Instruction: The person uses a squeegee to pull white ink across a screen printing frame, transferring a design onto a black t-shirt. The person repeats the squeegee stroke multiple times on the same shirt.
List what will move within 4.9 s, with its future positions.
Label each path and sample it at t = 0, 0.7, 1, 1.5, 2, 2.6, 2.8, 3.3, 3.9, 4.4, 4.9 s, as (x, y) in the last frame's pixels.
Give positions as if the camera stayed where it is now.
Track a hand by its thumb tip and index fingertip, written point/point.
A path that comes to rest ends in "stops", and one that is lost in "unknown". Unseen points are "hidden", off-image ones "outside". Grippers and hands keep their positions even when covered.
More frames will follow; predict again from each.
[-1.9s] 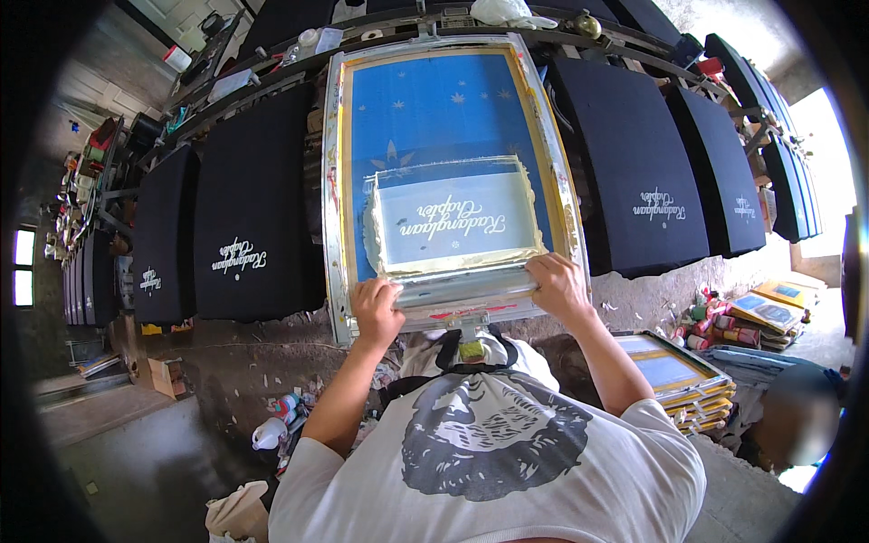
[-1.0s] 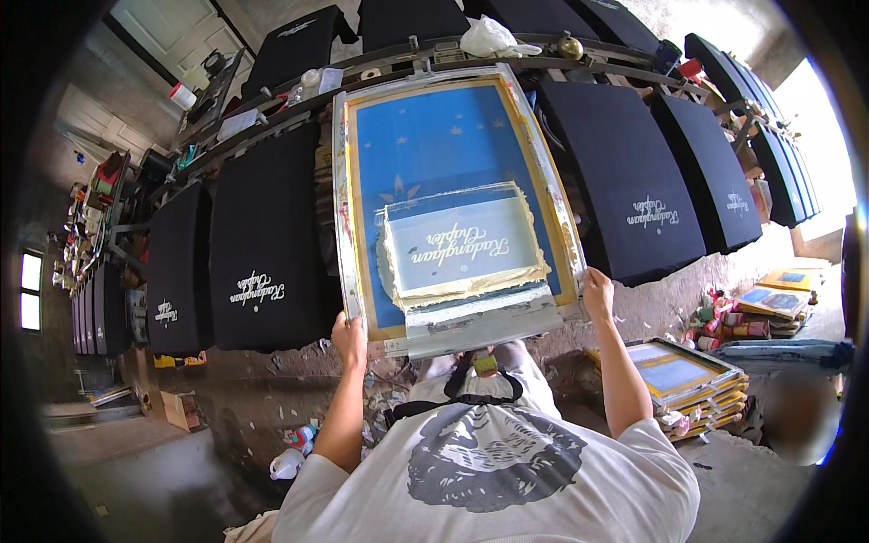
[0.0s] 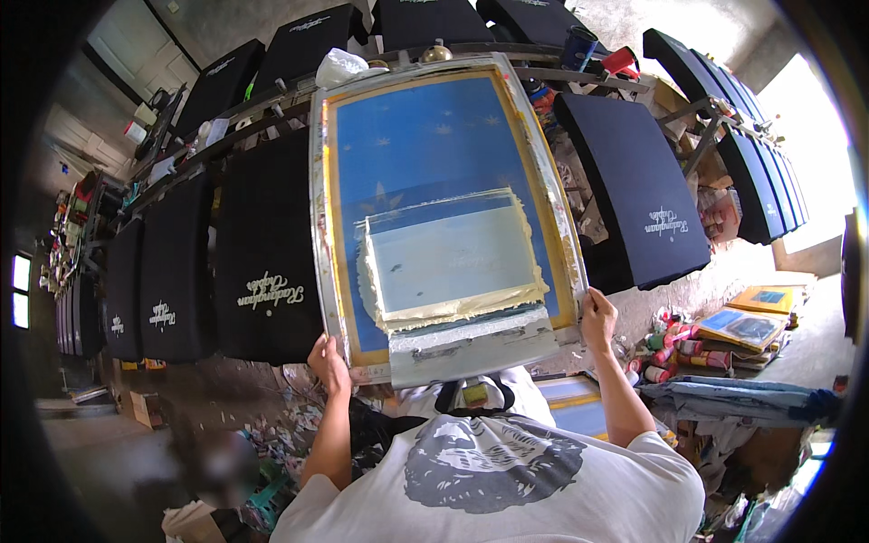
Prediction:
screen printing frame with blue mesh: (437, 206) (488, 213) (486, 208) (488, 202) (503, 194) (492, 192) (476, 197) (491, 198) (502, 201) (493, 182) (518, 185)
wide metal squeegee: (471, 348) (513, 335) (513, 333) (518, 330) (534, 321) (524, 322) (515, 327) (525, 337) (529, 335) (523, 304) (539, 312)
left hand: (329, 337)/(335, 333) (373, 324)/(374, 324) (374, 321)/(376, 321) (377, 315)/(378, 316) (381, 306)/(379, 304) (354, 319)/(353, 314) (341, 333)/(338, 327) (363, 333)/(352, 326) (368, 321)/(359, 314) (352, 298)/(351, 290) (378, 290)/(376, 280)
right hand: (589, 294)/(588, 286) (614, 288)/(612, 282) (612, 285)/(610, 281) (616, 283)/(615, 277) (638, 272)/(634, 271) (637, 265)/(632, 267) (624, 259)/(618, 257) (634, 269)/(625, 278) (636, 271)/(625, 282) (632, 244)/(622, 252) (646, 260)/(633, 270)

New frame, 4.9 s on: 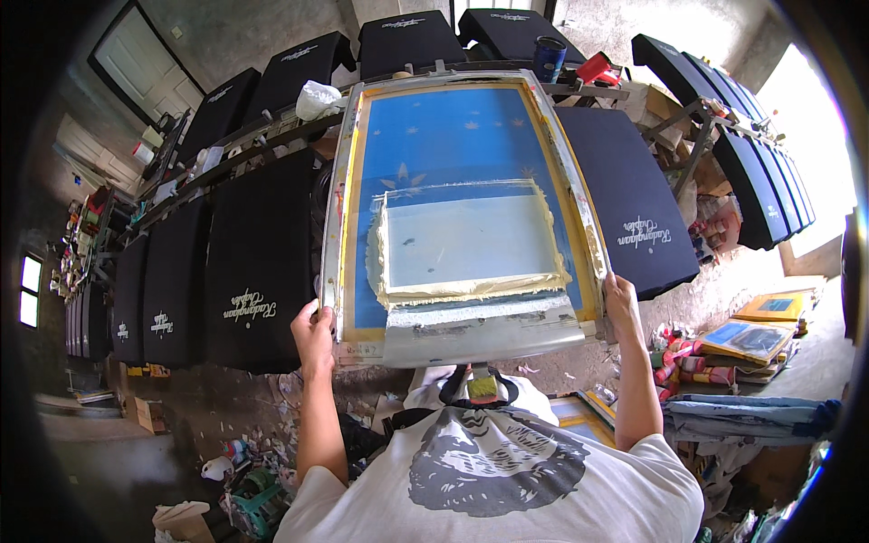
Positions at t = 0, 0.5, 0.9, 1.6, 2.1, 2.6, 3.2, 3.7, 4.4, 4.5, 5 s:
screen printing frame with blue mesh: (459, 204) (483, 219) (462, 224) (433, 234) (436, 232) stops
wide metal squeegee: (482, 330) (491, 360) (484, 360) (466, 360) (469, 350) stops
left hand: (328, 306)/(328, 298) (344, 320)/(344, 312) (333, 331)/(329, 322) (323, 347)/(319, 337) (326, 339)/(323, 330) (327, 334)/(323, 326) (338, 334)/(332, 326) (336, 338)/(329, 329) (338, 339)/(328, 334) (339, 335)/(331, 333) (340, 338)/(336, 337)
right hand: (609, 273)/(597, 284) (616, 310)/(605, 328) (609, 301)/(597, 309) (580, 293)/(573, 301) (580, 286)/(573, 295) (578, 282)/(572, 294) (571, 288)/(566, 297) (572, 293)/(564, 298) (572, 291)/(571, 283) (571, 287)/(570, 277) (571, 284)/(572, 271)

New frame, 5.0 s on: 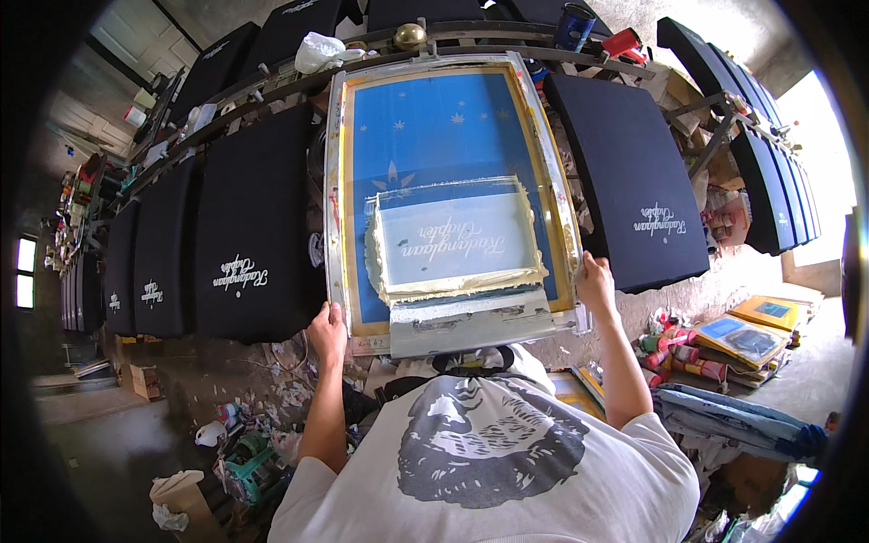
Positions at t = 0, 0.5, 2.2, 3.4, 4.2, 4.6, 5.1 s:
screen printing frame with blue mesh: (447, 191) (446, 193) (446, 193) (446, 193) (441, 192) (473, 176) (613, 181)
wide metal squeegee: (470, 323) (466, 320) (462, 304) (463, 318) (470, 321) (508, 322) (645, 311)
left hand: (336, 305)/(331, 303) (396, 335)/(402, 321) (391, 312)/(395, 304) (396, 330)/(402, 322) (338, 307)/(339, 312) (360, 311)/(364, 311) (533, 298)/(529, 309)
right hand: (583, 264)/(585, 250) (536, 316)/(532, 298) (534, 294)/(530, 289) (535, 316)/(529, 300) (585, 276)/(582, 269) (620, 276)/(618, 268) (704, 277)/(701, 270)

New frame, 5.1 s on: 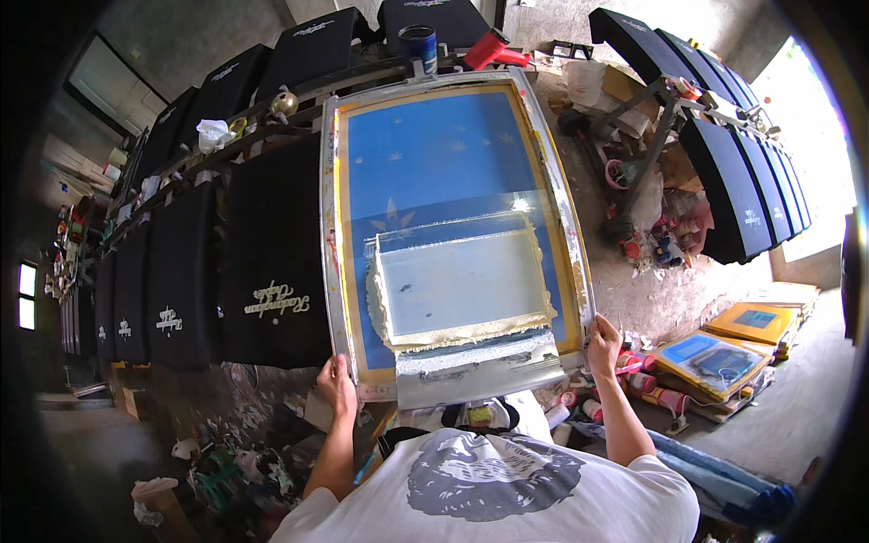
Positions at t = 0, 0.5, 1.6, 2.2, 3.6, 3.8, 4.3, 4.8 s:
screen printing frame with blue mesh: (448, 224) (481, 224) stops
wide metal squeegee: (479, 371) (513, 353) (516, 347) (518, 343) (493, 232) (492, 225) (508, 297) (505, 291)
left hand: (337, 355)/(344, 363) (379, 343)/(382, 348) (387, 338)/(384, 345) (421, 362)/(417, 342) (427, 251)/(435, 244) (424, 237)/(431, 228) (440, 310)/(446, 301) (437, 307)/(441, 296)
right hand: (592, 322)/(591, 313) (617, 306)/(615, 299) (616, 298)/(610, 292) (585, 345)/(581, 324) (565, 229)/(558, 226) (558, 220)/(549, 216) (578, 279)/(571, 275) (570, 278)/(561, 270)

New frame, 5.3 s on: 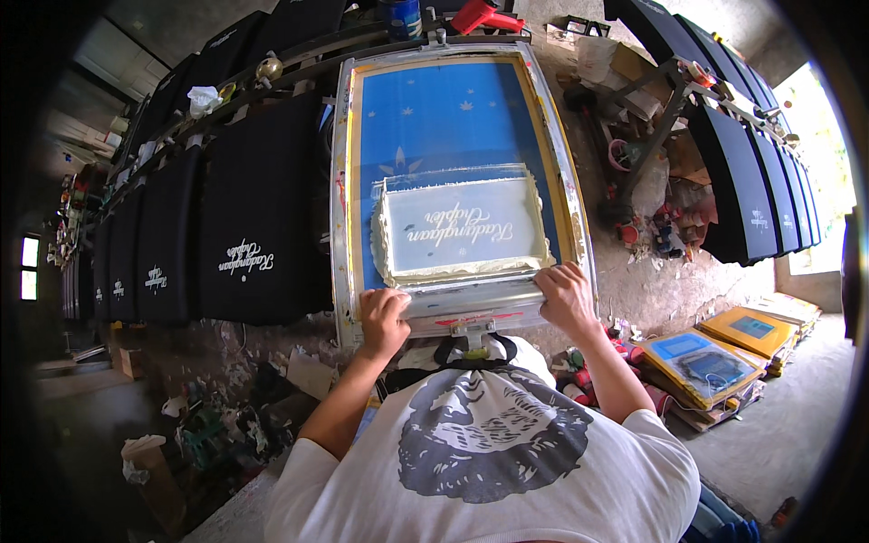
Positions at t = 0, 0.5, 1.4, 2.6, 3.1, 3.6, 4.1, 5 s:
screen printing frame with blue mesh: (454, 183) (452, 185) (455, 175) (533, 162) (536, 164) (531, 164) (504, 200) (499, 184)
wide metal squeegee: (472, 295) (478, 311) (480, 316) (540, 307) (538, 308) (523, 306) (545, 336) (553, 303)
left hand: (397, 307)/(405, 302) (345, 310)/(336, 291) (331, 293)/(327, 288) (392, 237)/(388, 232) (387, 239)/(384, 233) (373, 235)/(370, 231) (397, 322)/(391, 317) (410, 287)/(403, 284)
right hand: (547, 294)/(541, 280) (574, 299)/(571, 273) (601, 272)/(596, 269) (659, 304)/(656, 295) (657, 307)/(652, 299) (646, 304)/(643, 297) (649, 295)/(643, 293) (648, 264)/(642, 261)

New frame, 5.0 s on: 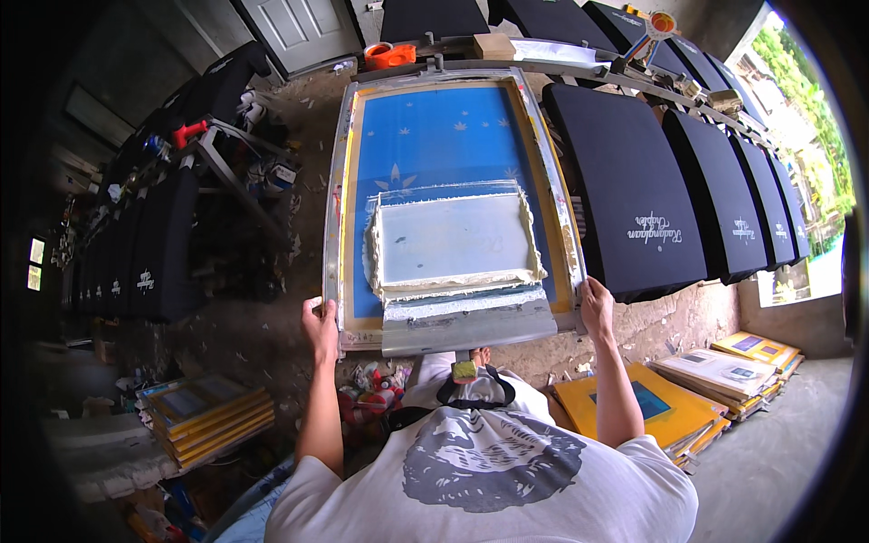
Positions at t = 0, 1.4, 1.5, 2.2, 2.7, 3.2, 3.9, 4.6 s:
wide metal squeegee: (468, 322) (442, 283) (444, 277) (432, 172) (428, 157) (431, 245) (439, 248) (454, 331)
left hand: (330, 301)/(324, 298) (377, 306)/(385, 289) (379, 291)/(385, 279) (372, 183)/(375, 177) (367, 177)/(371, 173) (367, 245)/(372, 241) (377, 257)/(378, 250) (379, 346)/(390, 332)
right hand: (585, 279)/(581, 277) (511, 294)/(501, 271) (510, 283)/(501, 258) (497, 172)/(493, 172) (493, 167)/(490, 167) (500, 235)/(495, 233) (504, 247)/(500, 239) (526, 337)/(516, 311)

